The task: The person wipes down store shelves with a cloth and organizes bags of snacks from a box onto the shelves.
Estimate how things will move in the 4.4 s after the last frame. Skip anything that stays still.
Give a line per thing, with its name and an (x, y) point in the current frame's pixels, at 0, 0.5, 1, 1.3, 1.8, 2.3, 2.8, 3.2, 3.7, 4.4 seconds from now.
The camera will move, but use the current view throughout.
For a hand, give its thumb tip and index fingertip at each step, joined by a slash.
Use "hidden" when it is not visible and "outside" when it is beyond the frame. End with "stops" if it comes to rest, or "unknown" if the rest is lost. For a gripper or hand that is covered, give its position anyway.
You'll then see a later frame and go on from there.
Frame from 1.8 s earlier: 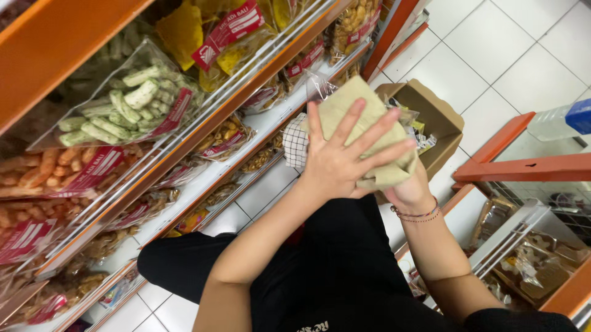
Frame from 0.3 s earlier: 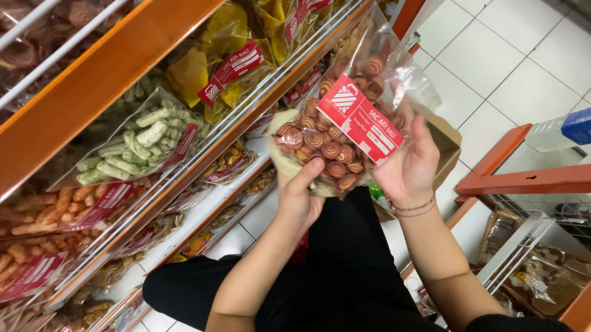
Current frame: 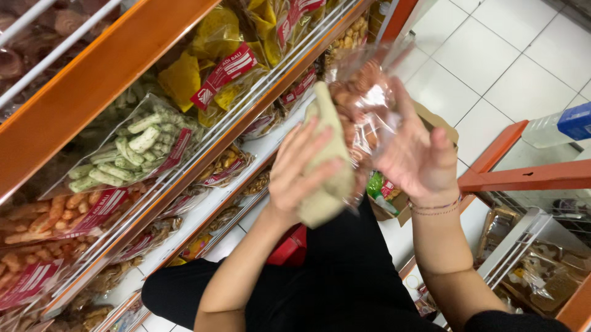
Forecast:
pale green cloth: (325, 161) (342, 165) (332, 107) (353, 135) (339, 103) (351, 145) (335, 132) (335, 132) (335, 132) hidden
white checkered cloth: (295, 163) (295, 163) (295, 163) (295, 163) (295, 163) (295, 163) (321, 164) (328, 174) (322, 162) (302, 135)
bag of reddish-brown spiral snacks: (365, 115) (370, 129) (368, 149) (372, 113) (438, 120) (431, 133) (362, 142) (365, 149) (365, 155) (370, 147)
left hand: (337, 176)/(343, 155) (375, 204)/(343, 149) (339, 121)/(297, 81) (357, 162)/(373, 128) (340, 120)/(331, 98) (349, 195)/(364, 166) (303, 181)/(313, 151) (307, 174)/(329, 148) (304, 165)/(329, 143) (268, 154)/(260, 121)
right hand: (444, 132)/(389, 81) (405, 121)/(365, 107) (397, 137)/(354, 119) (423, 112)/(381, 91) (528, 118)/(505, 79) (509, 130)/(490, 99) (400, 124)/(383, 107) (392, 128)/(366, 120) (393, 127)/(363, 123) (410, 123)/(381, 114)

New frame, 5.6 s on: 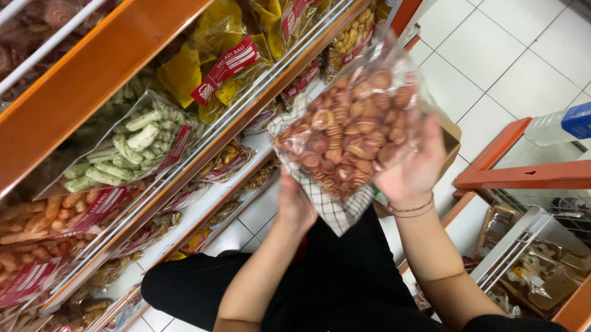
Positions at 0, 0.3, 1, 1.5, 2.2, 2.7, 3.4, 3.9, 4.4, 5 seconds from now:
white checkered cloth: (328, 196) (272, 137) (327, 124) (331, 132) (335, 142) (319, 154) stops
bag of reddish-brown spiral snacks: (356, 124) (327, 124) (360, 175) (362, 158) (438, 147) (385, 145) (174, 203) outside outside outside
left hand: (293, 175)/(298, 135) (325, 178)/(292, 147) (361, 159)/(350, 121) (347, 154)/(340, 125) (356, 158)/(351, 127) (309, 158)/(313, 134) (192, 272)/(115, 231) outside outside outside
right hand: (434, 114)/(397, 77) (373, 134)/(387, 91) (388, 150)/(347, 141) (408, 152)/(364, 130) (521, 135)/(482, 108) (451, 111)/(409, 98) (237, 240)/(212, 203) outside outside outside

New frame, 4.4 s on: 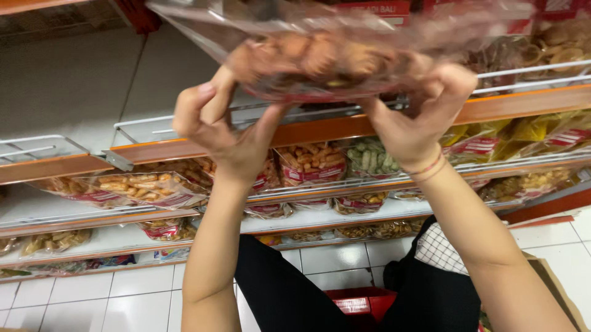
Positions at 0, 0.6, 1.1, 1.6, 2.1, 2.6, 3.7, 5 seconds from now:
bag of reddish-brown spiral snacks: (328, 55) (239, 51) (250, 54) (263, 63) (260, 72) stops
bag of dark striped spiral snacks: hidden hidden hidden hidden hidden hidden (485, 295) (550, 298)
left hand: (283, 98)/(214, 84) (220, 103)/(169, 78) (221, 98)/(184, 72) (240, 103)/(210, 76) (269, 122)/(246, 90) (513, 220)/(540, 191) (494, 279)/(494, 271) (537, 281)/(524, 272)
right hand: (367, 91)/(413, 66) (287, 92)/(290, 64) (295, 92)/(293, 56) (300, 92)/(300, 85) (322, 113)/(326, 89) (562, 217)/(589, 198) (495, 284)/(510, 283) outside

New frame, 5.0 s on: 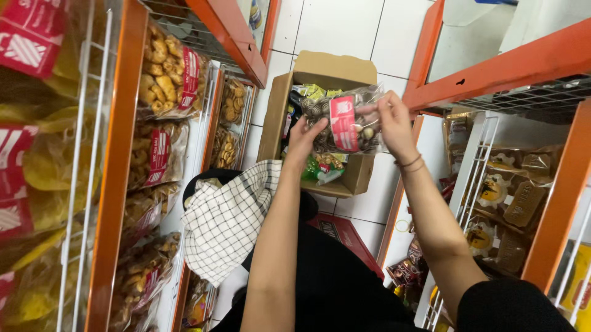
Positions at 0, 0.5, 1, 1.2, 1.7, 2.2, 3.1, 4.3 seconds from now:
bag of dark striped spiral snacks: (344, 123) (356, 113) (312, 256) (266, 331) outside outside outside hidden
left hand: (324, 122)/(317, 112) (317, 137)/(315, 113) (272, 261)/(247, 217) (224, 311)/(213, 298) outside outside outside unknown
right hand: (383, 99)/(378, 108) (357, 168)/(383, 119) (322, 276)/(326, 214) outside/(294, 255) outside outside outside unknown

